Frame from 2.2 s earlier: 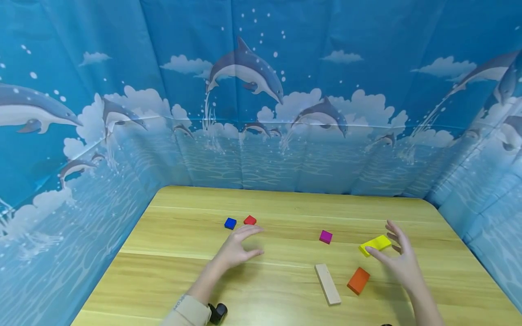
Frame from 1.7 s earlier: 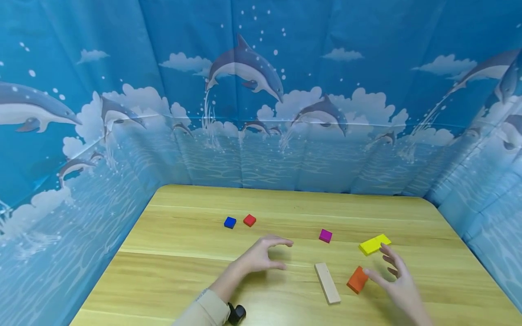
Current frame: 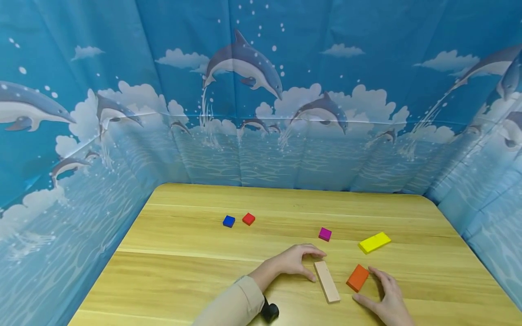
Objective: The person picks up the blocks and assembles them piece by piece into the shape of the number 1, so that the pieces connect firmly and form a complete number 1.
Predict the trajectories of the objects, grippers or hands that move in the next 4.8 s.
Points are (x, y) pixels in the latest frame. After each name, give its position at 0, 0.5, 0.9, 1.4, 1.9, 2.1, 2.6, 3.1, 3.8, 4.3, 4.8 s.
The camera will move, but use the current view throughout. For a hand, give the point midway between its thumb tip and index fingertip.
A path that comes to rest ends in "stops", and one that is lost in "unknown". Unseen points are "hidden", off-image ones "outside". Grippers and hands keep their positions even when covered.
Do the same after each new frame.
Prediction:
long natural wood block: (327, 282) (327, 282) (327, 282) (328, 284) (326, 286) (323, 284) (306, 275) (294, 282) (292, 292) stops
left hand: (330, 267) (331, 268) (331, 269) (327, 271) (324, 274) (321, 273) (302, 271) (291, 280) (288, 290) (288, 294) (288, 294)

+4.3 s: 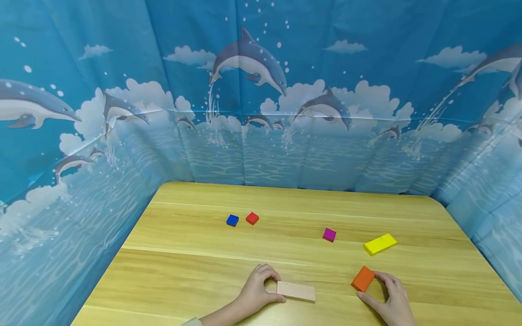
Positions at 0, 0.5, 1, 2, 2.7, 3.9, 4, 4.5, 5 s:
orange rectangular block: (363, 279) (363, 279) (363, 279) (344, 253) (312, 251) (297, 261) stops
right hand: (375, 283) (374, 283) (374, 283) (354, 254) (322, 250) (307, 261) stops

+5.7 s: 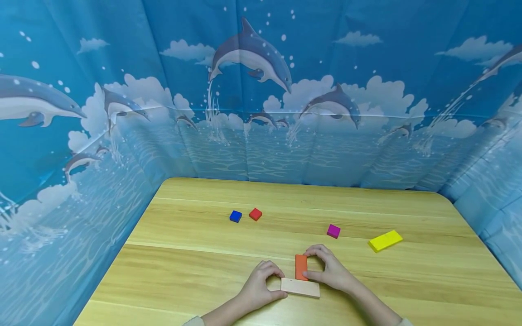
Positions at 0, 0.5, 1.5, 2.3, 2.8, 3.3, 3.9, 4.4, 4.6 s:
right hand: (310, 265) (312, 259) (374, 232) (400, 241) (401, 245) stops

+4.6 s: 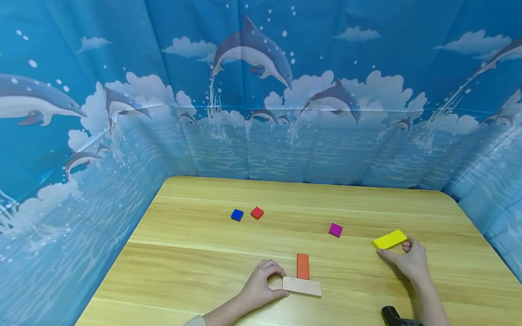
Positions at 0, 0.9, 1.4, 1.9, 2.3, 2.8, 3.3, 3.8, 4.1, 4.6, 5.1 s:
yellow rectangular block: (390, 239) (358, 223) (334, 218) (316, 219) (307, 222) (302, 227) (302, 229) (302, 231) stops
right hand: (402, 244) (369, 225) (345, 220) (326, 222) (317, 224) (312, 227) (312, 230) (312, 226) (312, 227) stops

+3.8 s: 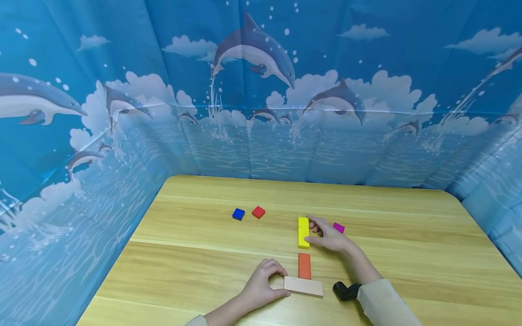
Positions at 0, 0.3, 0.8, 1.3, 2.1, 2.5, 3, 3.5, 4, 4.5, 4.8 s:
right hand: (314, 228) (313, 229) (313, 231) (313, 232) (313, 234) (314, 231) (326, 222) (344, 222) (351, 228) stops

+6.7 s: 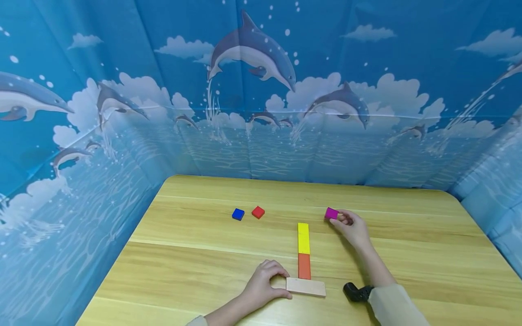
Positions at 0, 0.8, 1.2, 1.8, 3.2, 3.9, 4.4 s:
small magenta square block: (332, 214) (314, 208) (306, 212) (304, 215) stops
right hand: (342, 215) (325, 209) (316, 211) (313, 215) stops

